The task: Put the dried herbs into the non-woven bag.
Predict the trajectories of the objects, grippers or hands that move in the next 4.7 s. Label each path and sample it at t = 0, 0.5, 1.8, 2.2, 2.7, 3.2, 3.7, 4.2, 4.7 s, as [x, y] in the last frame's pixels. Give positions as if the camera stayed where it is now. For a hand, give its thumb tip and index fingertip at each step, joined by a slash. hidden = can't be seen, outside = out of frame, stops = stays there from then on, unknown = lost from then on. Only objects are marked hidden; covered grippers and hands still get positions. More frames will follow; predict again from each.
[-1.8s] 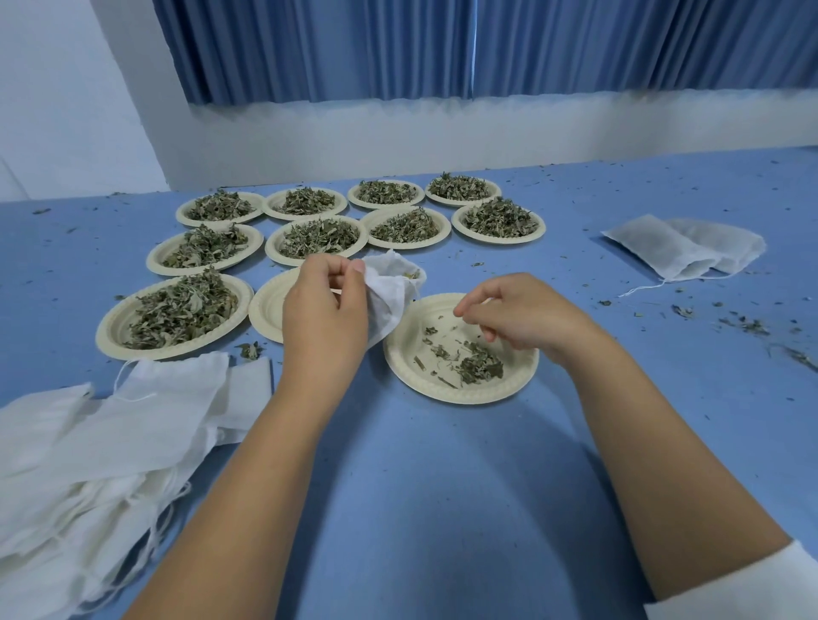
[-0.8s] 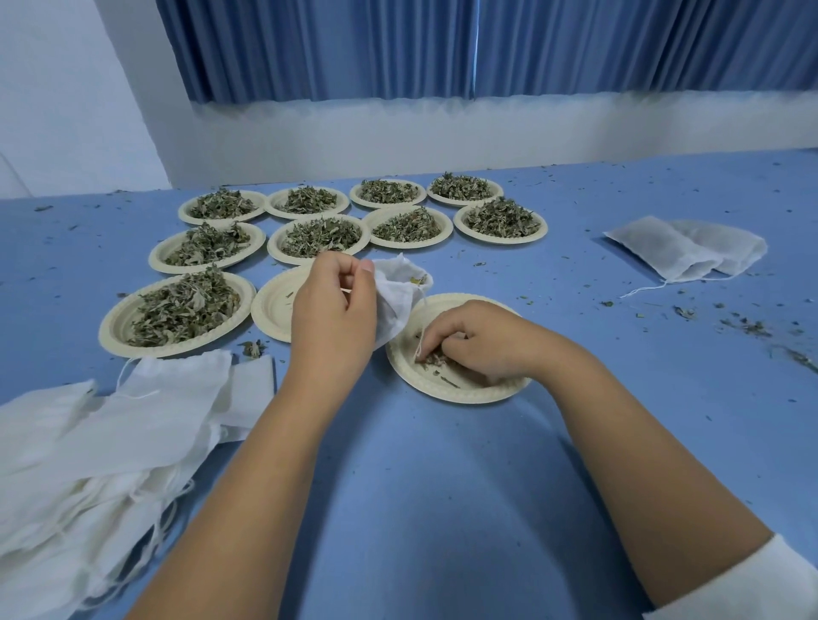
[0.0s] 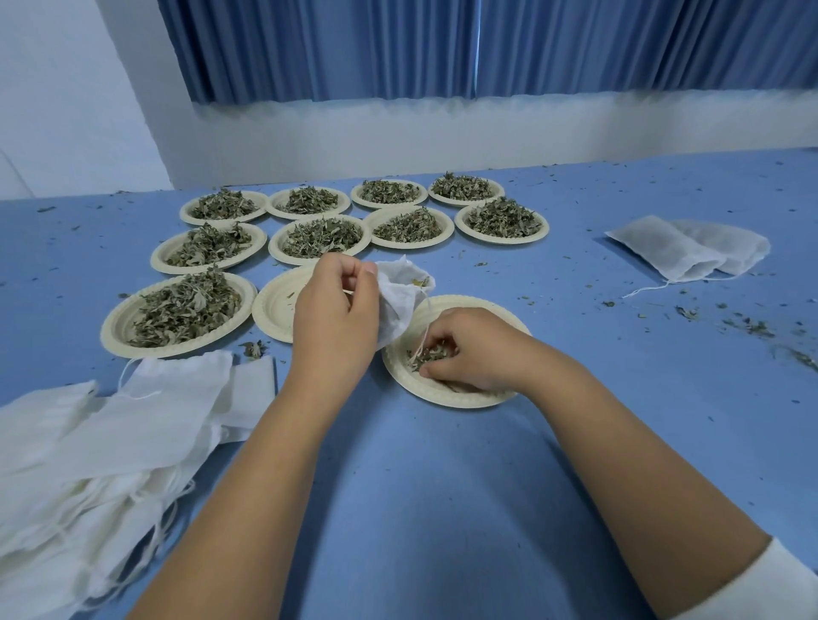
white non-woven drawstring bag: [399, 295] [398, 295] [370, 314] [358, 315] [335, 323] [333, 327] [317, 335] [380, 294] [384, 293]
small bunch of dried herbs: [433, 354] [478, 312] [475, 337] [462, 331] [439, 299] hidden hidden hidden hidden
left hand: [366, 258]/[371, 274] [364, 259]/[371, 274] [467, 326]/[457, 336] [453, 310]/[441, 323] [429, 296]/[425, 310] [431, 290]/[427, 304] [400, 273]/[405, 290] [346, 256]/[356, 271] [352, 256]/[359, 276]
right hand: [417, 369]/[418, 357] [466, 321]/[457, 321] [460, 330]/[462, 335] [446, 321]/[450, 314] [436, 316]/[425, 302] [426, 306]/[419, 303] [429, 324]/[398, 324] [449, 378]/[414, 346] [404, 365]/[404, 359]

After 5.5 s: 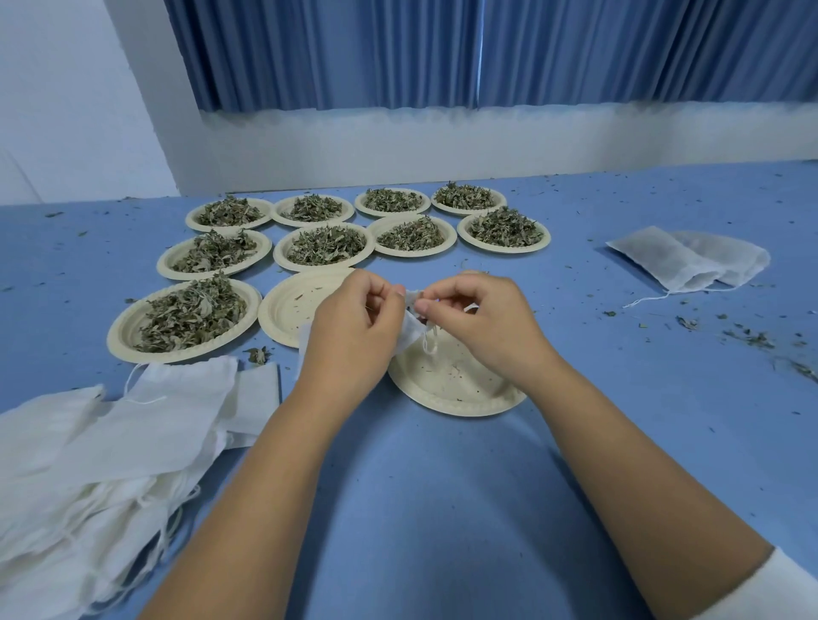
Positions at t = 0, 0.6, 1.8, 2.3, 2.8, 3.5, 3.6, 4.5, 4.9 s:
white non-woven drawstring bag: [408, 327] [407, 321] [395, 308] [314, 371] [398, 319] [404, 327] [402, 322] [400, 300] [437, 321]
left hand: [397, 284]/[395, 302] [390, 280]/[391, 299] [369, 269]/[376, 281] [384, 273]/[390, 284] [421, 352]/[404, 290] [420, 347]/[425, 319] [416, 344]/[422, 324] [418, 335]/[395, 305] [422, 343]/[426, 286]
right hand: [417, 306]/[416, 304] [449, 297]/[432, 294] [424, 315]/[401, 300] [410, 345]/[389, 335] [421, 327]/[413, 307] [423, 334]/[399, 329] [420, 333]/[399, 335] [441, 279]/[438, 282] [437, 312]/[432, 321]

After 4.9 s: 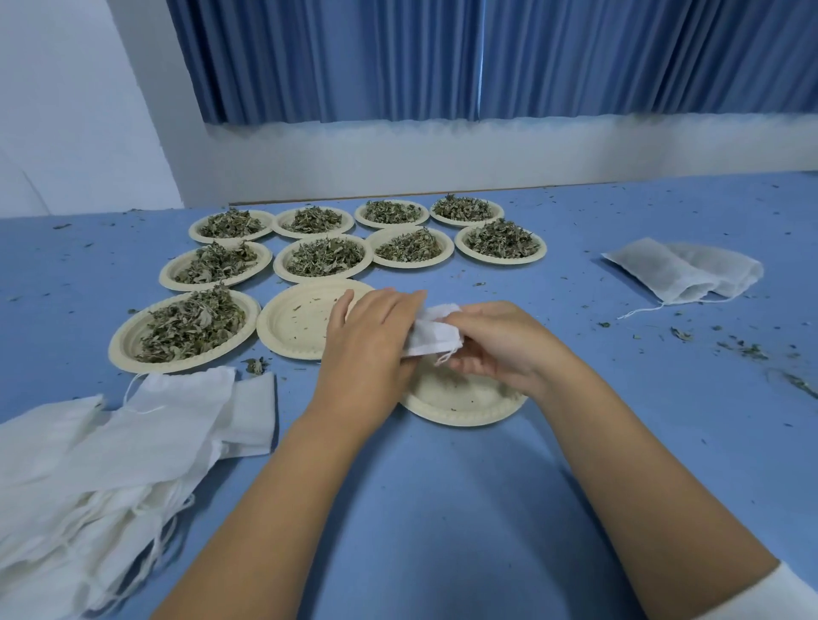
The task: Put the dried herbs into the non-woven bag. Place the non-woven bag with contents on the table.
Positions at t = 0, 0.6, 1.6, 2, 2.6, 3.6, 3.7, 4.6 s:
white non-woven drawstring bag: [432, 332] [565, 265] [607, 259] [621, 273] stops
beige paper plate: [460, 377] [460, 377] [460, 377] [460, 377] [463, 362] [290, 300] [294, 304] [265, 315]
beige paper plate: [409, 249] [409, 249] [409, 249] [409, 249] [409, 249] [409, 249] [409, 249] [432, 281]
left hand: [417, 354]/[420, 298] [573, 321]/[570, 306] [601, 317]/[593, 313] [528, 298]/[528, 292] [418, 324]/[425, 317] [357, 339]/[354, 325] [353, 341]/[352, 323] [373, 350]/[370, 334]
right hand: [431, 323]/[426, 332] [589, 307]/[587, 286] [630, 275]/[654, 262] [522, 283]/[513, 282] [467, 314]/[472, 320] [398, 286]/[390, 306] [410, 286]/[407, 279] [439, 304]/[437, 296]

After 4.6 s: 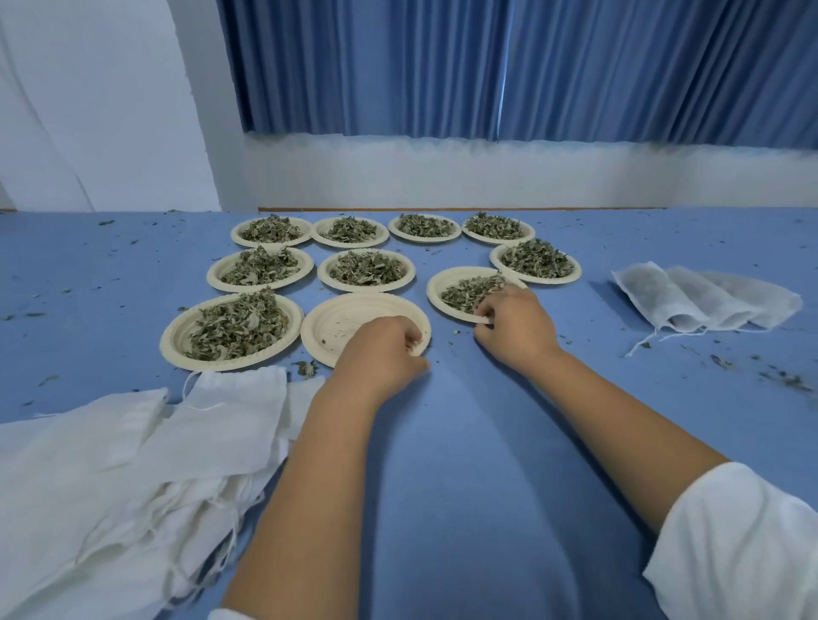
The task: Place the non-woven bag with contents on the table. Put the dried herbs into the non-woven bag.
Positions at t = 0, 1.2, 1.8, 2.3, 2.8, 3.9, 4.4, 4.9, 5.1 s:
white non-woven drawstring bag: [217, 424] [217, 424] [226, 419] [378, 275] [327, 336] [406, 309] [341, 346] [340, 343] [349, 340]
beige paper plate: [474, 295] [500, 371] stops
bunch of dried herbs: hidden hidden hidden hidden hidden [489, 352] [498, 360] [497, 330] [497, 319]
right hand: [482, 319]/[479, 310] [320, 329]/[330, 338] [269, 361]/[288, 357] [440, 284]/[440, 286] [423, 329]/[411, 327] [457, 367]/[458, 337] [482, 379]/[478, 354] [487, 330]/[495, 316] [487, 318]/[497, 308]

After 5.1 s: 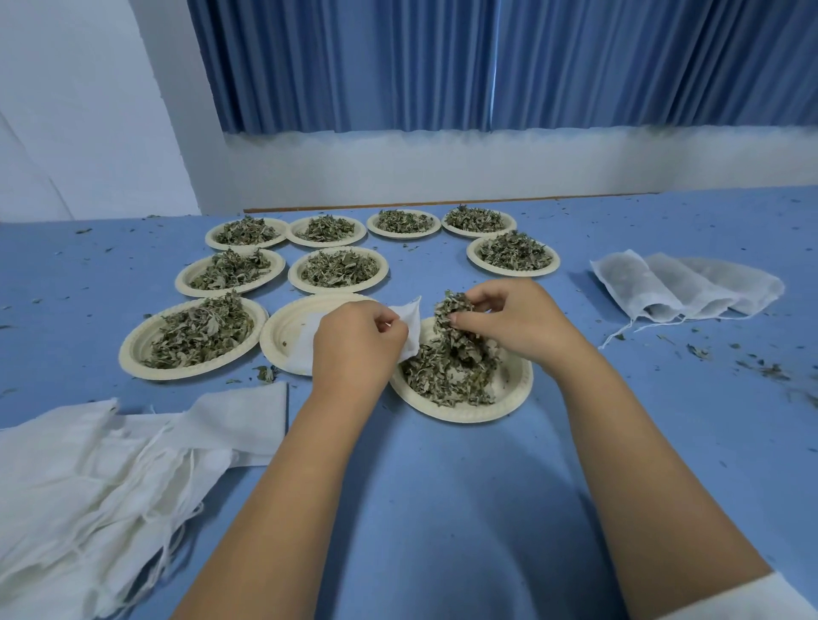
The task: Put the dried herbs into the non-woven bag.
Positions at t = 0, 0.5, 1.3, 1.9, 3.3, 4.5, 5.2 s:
white non-woven drawstring bag: [304, 343] [329, 342] [319, 348] [331, 351] [322, 342] [420, 340] [416, 342]
bunch of dried herbs: [456, 316] [453, 289] [430, 321] [429, 334] [431, 328] [435, 322] [428, 327]
left hand: [388, 323]/[399, 334] [405, 329]/[413, 347] [395, 315]/[410, 323] [412, 314]/[425, 326] [397, 304]/[405, 305] [409, 299]/[416, 302] [403, 302]/[411, 308]
right hand: [445, 316]/[457, 304] [450, 282]/[455, 288] [430, 323]/[440, 312] [430, 324]/[456, 353] [432, 318]/[437, 310] [419, 319]/[425, 328] [443, 318]/[438, 316]

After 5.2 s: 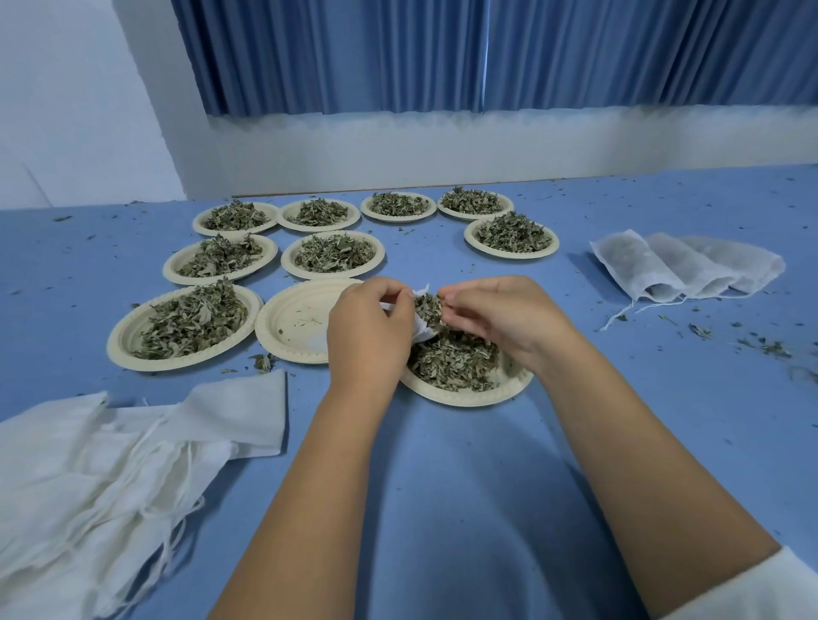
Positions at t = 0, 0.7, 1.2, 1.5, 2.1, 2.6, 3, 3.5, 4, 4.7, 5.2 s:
white non-woven drawstring bag: [419, 326] [327, 323] [443, 322] [422, 315] [415, 313] [406, 307] [404, 304] [421, 311] [323, 339] stops
small bunch of dried herbs: hidden hidden hidden hidden [443, 338] [447, 329] [450, 288] [444, 275] [432, 298] stops
left hand: [403, 285]/[412, 292] [403, 282]/[411, 284] [434, 298]/[437, 303] [397, 284]/[403, 289] [388, 282]/[396, 283] [379, 275]/[390, 277] [373, 275]/[383, 274] [398, 281]/[408, 286] [398, 282]/[406, 285] [412, 286]/[417, 293] [419, 289]/[427, 293]
right hand: [444, 301]/[439, 300] [422, 304]/[424, 308] [434, 319]/[441, 321] [444, 302]/[448, 307] [417, 356]/[426, 325] [439, 336]/[439, 327] [454, 295]/[461, 290] [448, 283]/[456, 278] [430, 310]/[435, 303] [432, 301]/[423, 315] [436, 316]/[437, 307]

